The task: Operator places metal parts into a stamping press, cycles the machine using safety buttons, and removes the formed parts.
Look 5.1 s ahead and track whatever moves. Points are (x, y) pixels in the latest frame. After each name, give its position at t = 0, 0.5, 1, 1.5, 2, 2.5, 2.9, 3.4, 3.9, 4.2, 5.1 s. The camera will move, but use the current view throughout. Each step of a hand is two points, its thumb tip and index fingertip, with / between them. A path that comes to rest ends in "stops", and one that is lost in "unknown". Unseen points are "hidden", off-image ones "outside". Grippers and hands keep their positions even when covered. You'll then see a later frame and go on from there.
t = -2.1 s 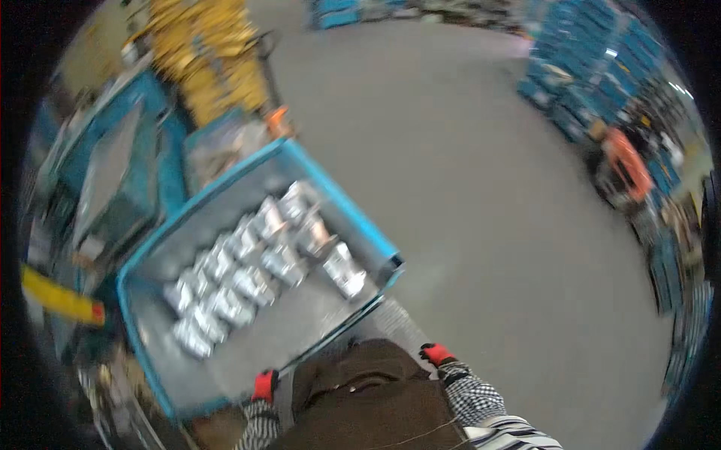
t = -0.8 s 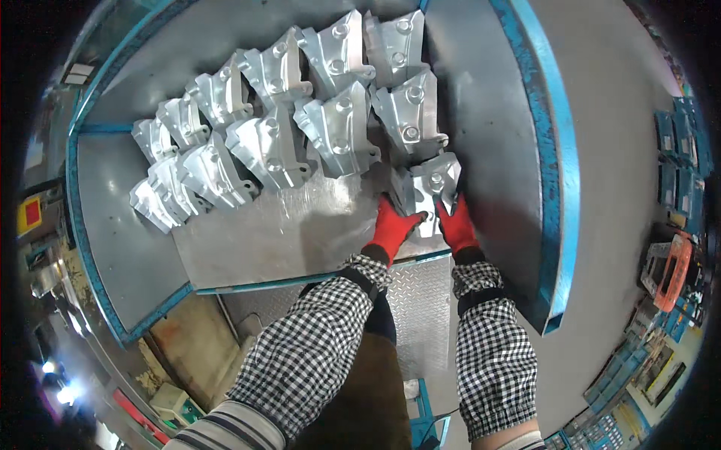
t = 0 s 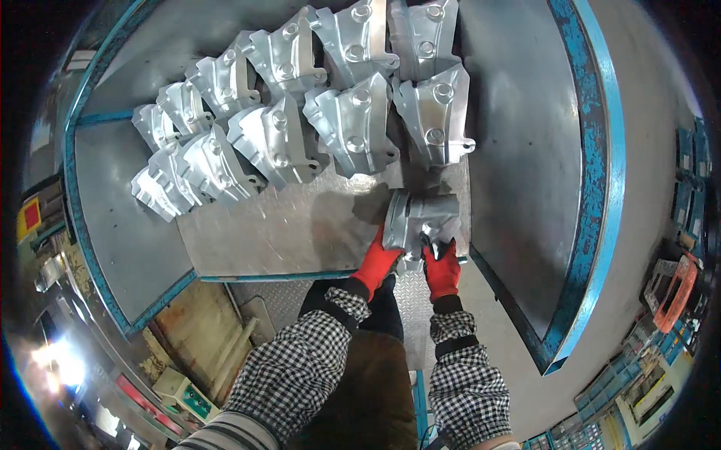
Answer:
stack of silver metal brackets: (421, 223) (417, 220) (377, 219) (369, 218) (370, 220) (343, 236) (324, 247) (322, 250) (312, 236) (320, 234) (312, 250)
left hand: (404, 251)/(391, 221) (393, 247)/(379, 223) (389, 264)/(356, 229) (389, 257)/(341, 231) (391, 261)/(341, 232) (326, 265)/(317, 247) (323, 279)/(319, 257) (311, 276)/(309, 254) (252, 273)/(259, 268) (280, 270)/(293, 256) (253, 281)/(269, 266)
right hand: (423, 246)/(455, 231) (417, 233)/(428, 219) (375, 242)/(413, 228) (407, 243)/(413, 223) (392, 210)/(396, 196) (313, 246)/(340, 230) (274, 289)/(282, 252) (291, 269)/(272, 229) (279, 236)/(300, 193) (280, 238)/(297, 194) (301, 241)/(312, 230)

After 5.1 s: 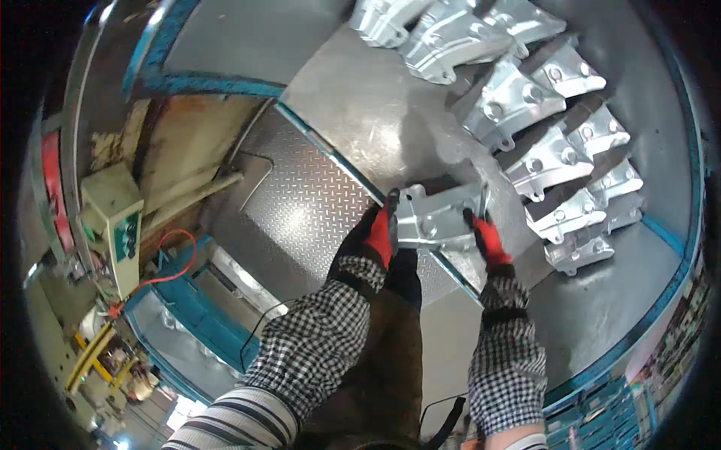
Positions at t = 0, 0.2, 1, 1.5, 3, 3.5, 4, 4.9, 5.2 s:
stack of silver metal brackets: (439, 216) (428, 253) (219, 314) hidden hidden hidden hidden hidden hidden
left hand: (391, 196)/(409, 196) (362, 235)/(380, 229) (149, 370)/(142, 326) unknown
right hand: (466, 215)/(468, 210) (457, 259)/(458, 252) (185, 339)/(205, 292) unknown

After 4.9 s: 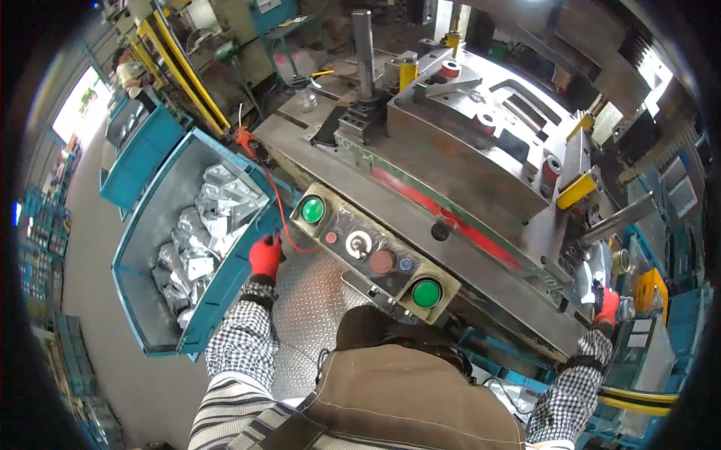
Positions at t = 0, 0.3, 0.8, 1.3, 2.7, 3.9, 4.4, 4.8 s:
silver metal bracket: (598, 268) (597, 306) (550, 198) (506, 110) (487, 99) stops
left hand: (275, 236)/(275, 241) (284, 200)/(279, 188) (331, 212)/(306, 185) (329, 218)/(306, 184) (304, 222)/(302, 203) (303, 219)/(304, 198) (302, 177)/(302, 175) (412, 99)/(413, 79)
right hand: (594, 281)/(593, 286) (585, 360)/(589, 347) (572, 239)/(570, 219) (536, 125)/(528, 123) (428, 303)/(457, 305) (422, 291)/(444, 285) (425, 293)/(449, 288) (433, 299)/(448, 291)

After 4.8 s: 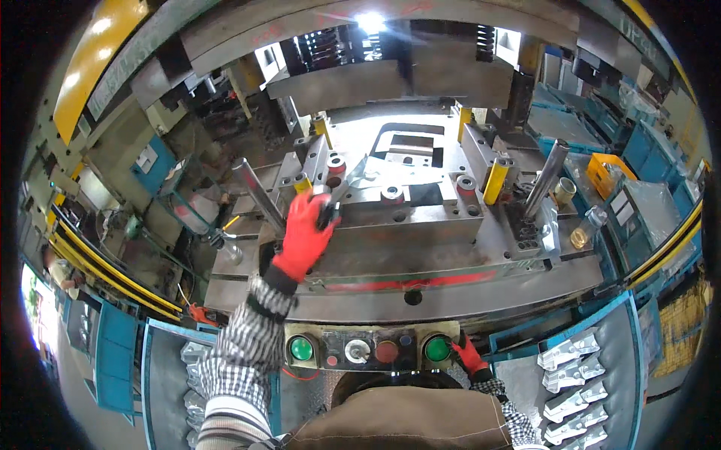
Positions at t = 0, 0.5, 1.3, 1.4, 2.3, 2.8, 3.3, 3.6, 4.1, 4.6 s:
silver metal bracket: (390, 174) (387, 169) (366, 323) (368, 321) (384, 318) (378, 327) stops
silver metal bracket: hidden hidden hidden hidden (562, 228) (519, 224) (416, 165) (391, 179) (396, 176) (396, 176)
left hand: (333, 217)/(324, 200) (359, 155)/(351, 139) (325, 328)/(318, 312) (329, 328)/(321, 312) (354, 327)/(350, 312) (346, 328)/(346, 312) (324, 336)/(313, 324) (290, 371)/(283, 362) (287, 346)/(265, 336) (303, 351)/(288, 338)
right hand: (448, 343)/(456, 328) (497, 356)/(499, 351) (549, 238)/(560, 235) (550, 237)/(560, 236) (573, 234)/(572, 234) (553, 247)/(550, 231) (453, 156)/(444, 157) (420, 173)/(413, 174) (448, 260)/(440, 229) (436, 349)/(449, 328)

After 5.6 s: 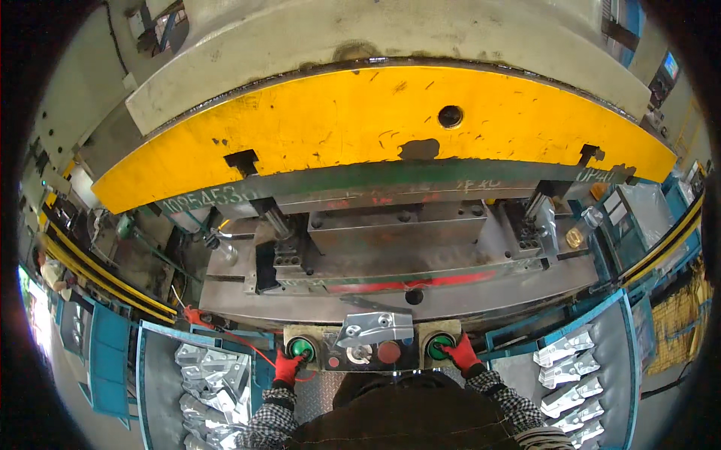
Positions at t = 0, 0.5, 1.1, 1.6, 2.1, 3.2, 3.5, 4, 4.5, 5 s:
silver metal bracket: (394, 176) (394, 176) (384, 171) (376, 184) (383, 314) (362, 322) stops
silver metal bracket: hidden hidden hidden hidden hidden hidden (566, 224) (522, 218) (408, 168) (387, 177)
left hand: (302, 354)/(289, 342) (286, 317)/(282, 314) (367, 167)/(358, 152) (326, 196)/(329, 169) (352, 328)/(347, 308) (325, 326)/(322, 318) (325, 321)/(323, 314) (327, 321)/(326, 316) (298, 361)/(293, 353) (282, 367)/(274, 359)
right hand: (437, 346)/(451, 328) (441, 345)/(450, 324) (490, 345)/(490, 340) (552, 259)/(559, 251) (544, 233)/(554, 229) (546, 225)/(552, 221) (578, 243)/(575, 239) (555, 236)/(551, 215) (439, 150)/(430, 152) (412, 166)/(407, 149)

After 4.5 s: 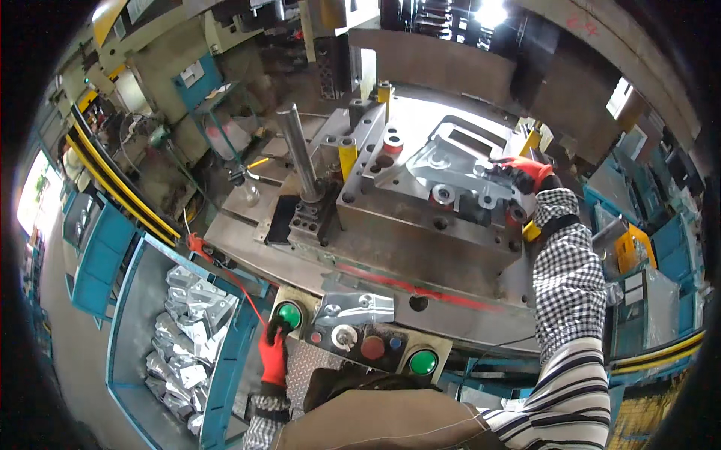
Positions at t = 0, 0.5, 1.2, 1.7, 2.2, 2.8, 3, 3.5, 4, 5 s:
silver metal bracket: (460, 172) (435, 173) (444, 175) (444, 175) (444, 175) (444, 175) (436, 172) (448, 164) (350, 309) (353, 309)
left hand: (279, 329)/(276, 318) (261, 328)/(256, 317) (286, 318)/(273, 301) (284, 316)/(275, 303) (287, 316)/(282, 304) (376, 202)/(372, 177) (413, 155)/(408, 132) (410, 142)/(424, 113) (301, 309)/(301, 290) (317, 304)/(314, 290)
right hand: (497, 165)/(487, 163) (464, 171)/(465, 152) (419, 360)/(439, 346) (420, 358)/(439, 342) (423, 359)/(444, 344) (426, 360)/(441, 343) (438, 366)/(449, 354) (557, 324)/(568, 319) (571, 294)/(578, 299) (600, 346)/(608, 329)

